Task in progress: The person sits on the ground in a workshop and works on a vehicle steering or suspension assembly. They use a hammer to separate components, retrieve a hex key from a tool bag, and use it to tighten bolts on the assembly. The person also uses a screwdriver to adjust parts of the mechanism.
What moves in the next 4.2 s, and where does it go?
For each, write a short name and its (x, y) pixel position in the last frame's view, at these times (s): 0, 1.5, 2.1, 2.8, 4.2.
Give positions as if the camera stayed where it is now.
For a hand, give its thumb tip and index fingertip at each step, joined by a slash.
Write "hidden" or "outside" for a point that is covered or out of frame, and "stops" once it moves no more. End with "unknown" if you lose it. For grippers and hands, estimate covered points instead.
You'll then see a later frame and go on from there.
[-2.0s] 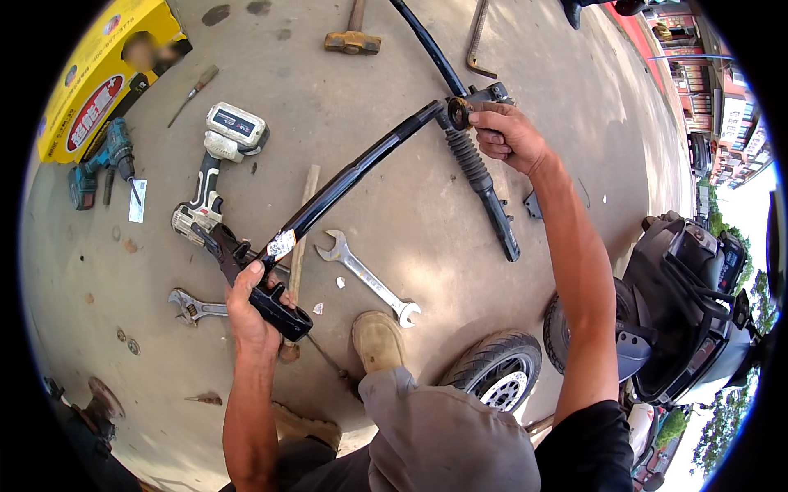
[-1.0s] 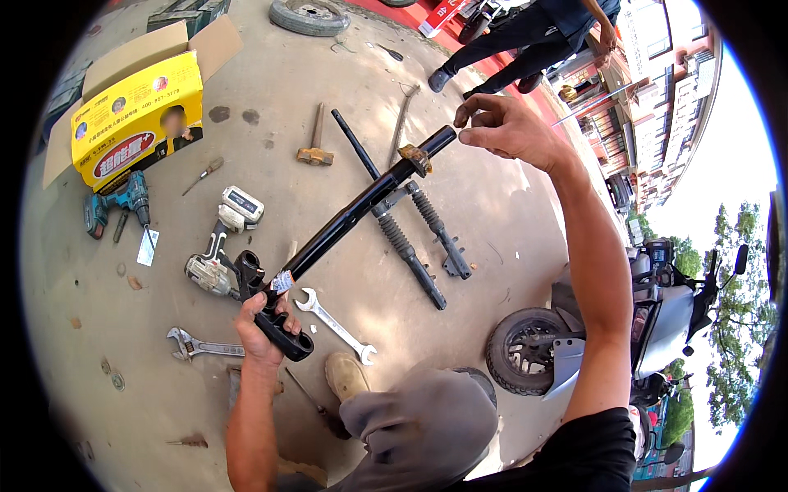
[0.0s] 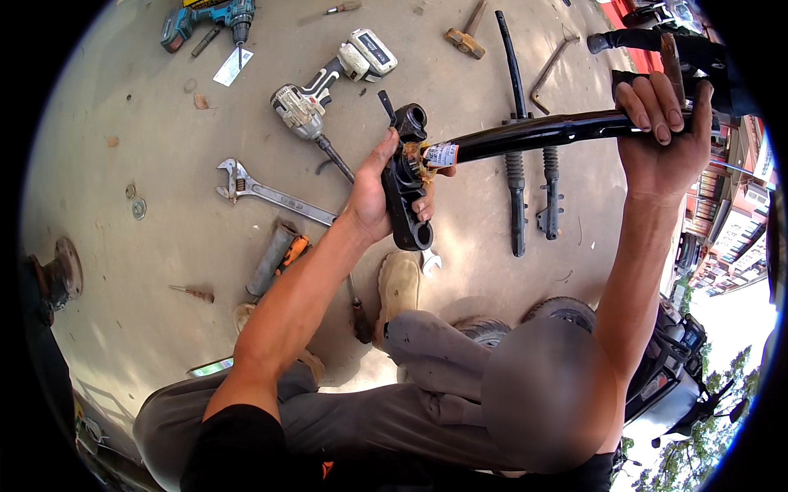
black steering stem with yoke: (474, 146) (474, 129) (488, 121) (486, 116) (481, 109)
greasy bearing ring: (416, 160) (448, 138) (466, 140) stops
grey metal pipe: (272, 258) (272, 258) (264, 233) (672, 91) (484, 122)
left hand: (380, 126)/(443, 148) (261, 212)/(250, 206) (276, 234)/(264, 201) (652, 62)/(627, 20) (473, 130)/(476, 104)
right hand: (701, 81)/(683, 99) (556, 99)/(547, 88) (521, 118)/(546, 86) (535, 139)/(539, 120) (378, 217)/(372, 211)

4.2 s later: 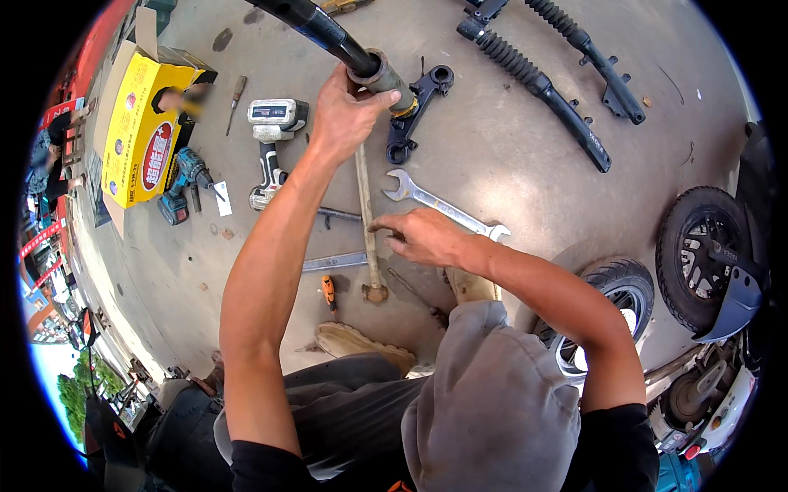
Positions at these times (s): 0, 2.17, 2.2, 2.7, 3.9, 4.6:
black steering stem with yoke: (376, 71) (385, 55) (386, 54) (389, 58) (380, 68) (395, 79)
grey metal pipe: (385, 84) (386, 73) (387, 73) (393, 78) (389, 84) outside
hammer with long pale wooden handle: (366, 209) (468, 104) (462, 108) (542, 137) (534, 148) (543, 240)
left hand: (396, 94)/(378, 65) (412, 93)/(401, 45) (411, 94)/(400, 47) (415, 90)/(402, 60) (410, 93)/(394, 67) outside
right hand: (389, 241)/(385, 235) (456, 130)/(492, 123) (449, 134)/(487, 127) (506, 91)/(514, 123) (457, 83)/(491, 115) (505, 152)/(503, 114)

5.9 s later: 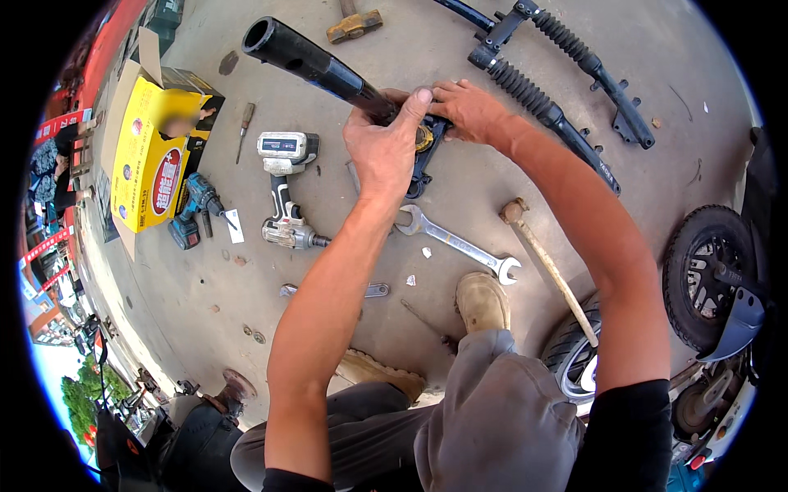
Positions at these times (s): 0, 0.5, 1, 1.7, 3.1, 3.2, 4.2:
black steering stem with yoke: (377, 106) (291, 221) (283, 270) (282, 273) (310, 280) (304, 270) (328, 246)
greasy bearing ring: (421, 137) (365, 207) (333, 251) (341, 248) (388, 262) (387, 250) (372, 233)
left hand: (420, 88)/(401, 94) (173, 213)/(212, 236) (204, 264)/(224, 276) (202, 271)/(225, 281) (224, 237)/(259, 254) (235, 245)/(269, 267) (245, 195)/(279, 234)
right hand: (451, 134)/(425, 109) (422, 259)/(420, 212) (378, 339)/(385, 261) (395, 336)/(394, 264) (410, 321)/(411, 255) (413, 321)/(407, 256) (449, 237)/(425, 220)

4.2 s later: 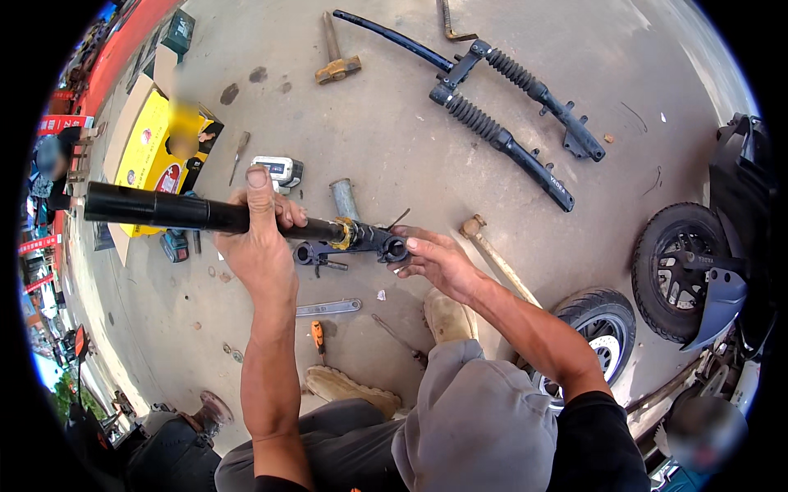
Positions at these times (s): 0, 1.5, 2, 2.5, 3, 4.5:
black steering stem with yoke: (308, 229) (362, 86) (372, 84) stops
greasy bearing ring: (345, 232) hidden (381, 128) (383, 127) (383, 127) hidden
left hand: (254, 169)/(271, 209) (401, 73)/(386, 99) (389, 93)/(376, 76) (381, 104)/(363, 78) (251, 316)/(249, 287) unknown
right hand: (411, 239)/(393, 232) (430, 168)/(435, 151) (411, 195)/(412, 184) (422, 199)/(423, 188) (357, 197)/(357, 187) unknown

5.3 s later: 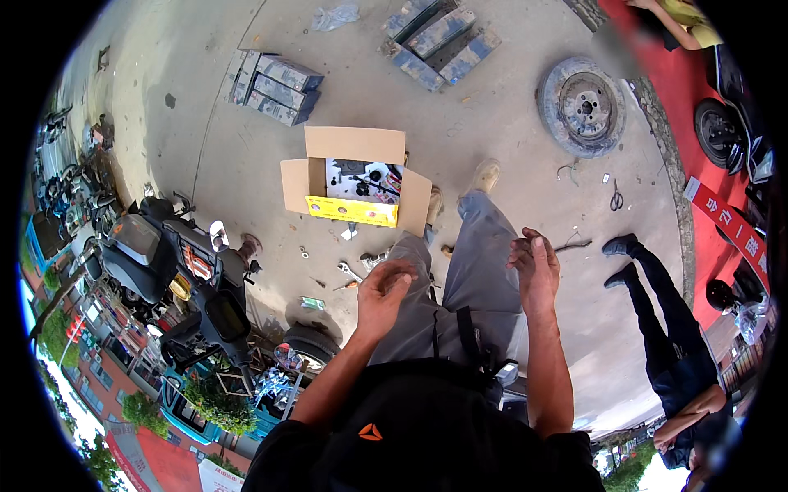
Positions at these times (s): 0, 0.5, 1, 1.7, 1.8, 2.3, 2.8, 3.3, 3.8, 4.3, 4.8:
left hand: (406, 278)/(406, 265) (470, 57)/(462, 52) unknown
right hand: (539, 237)/(525, 231) (591, 11)/(576, 16) unknown

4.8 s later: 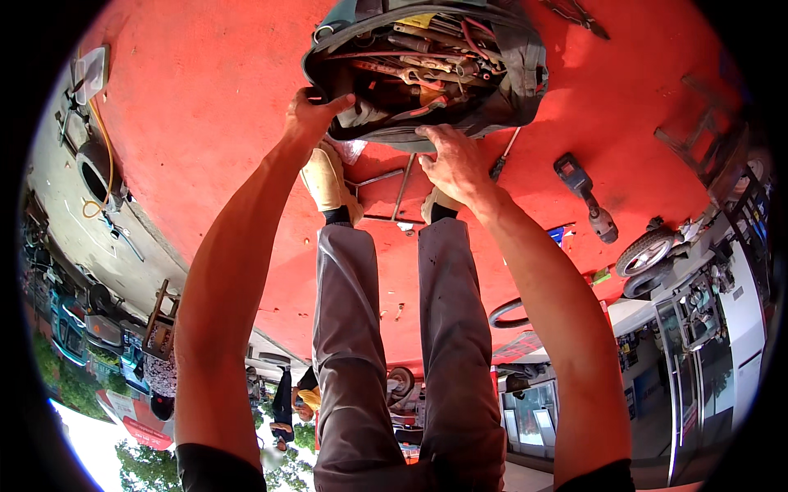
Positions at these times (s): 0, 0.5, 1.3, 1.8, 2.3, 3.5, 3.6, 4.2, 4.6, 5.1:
grey fabric tool bag: (425, 68) (420, 67) (407, 50) (414, 58) (427, 75) stops
left hand: (353, 97)/(323, 94) (324, 91)/(305, 69) (319, 69)/(300, 51) (331, 91)/(311, 68) (342, 96)/(316, 72) (416, 106)/(432, 76) (419, 102)/(434, 73) (394, 121)/(400, 97) (396, 125)/(401, 101) (401, 121)/(405, 100)
right hand: (422, 156)/(421, 129) (457, 48)/(463, 19) (436, 48)/(435, 18) (387, 109)/(375, 88) (484, 113)/(480, 100) (468, 131)/(448, 122) (468, 131)/(449, 122) (457, 88)/(455, 62) (457, 94)/(455, 79) (450, 110)/(449, 104)

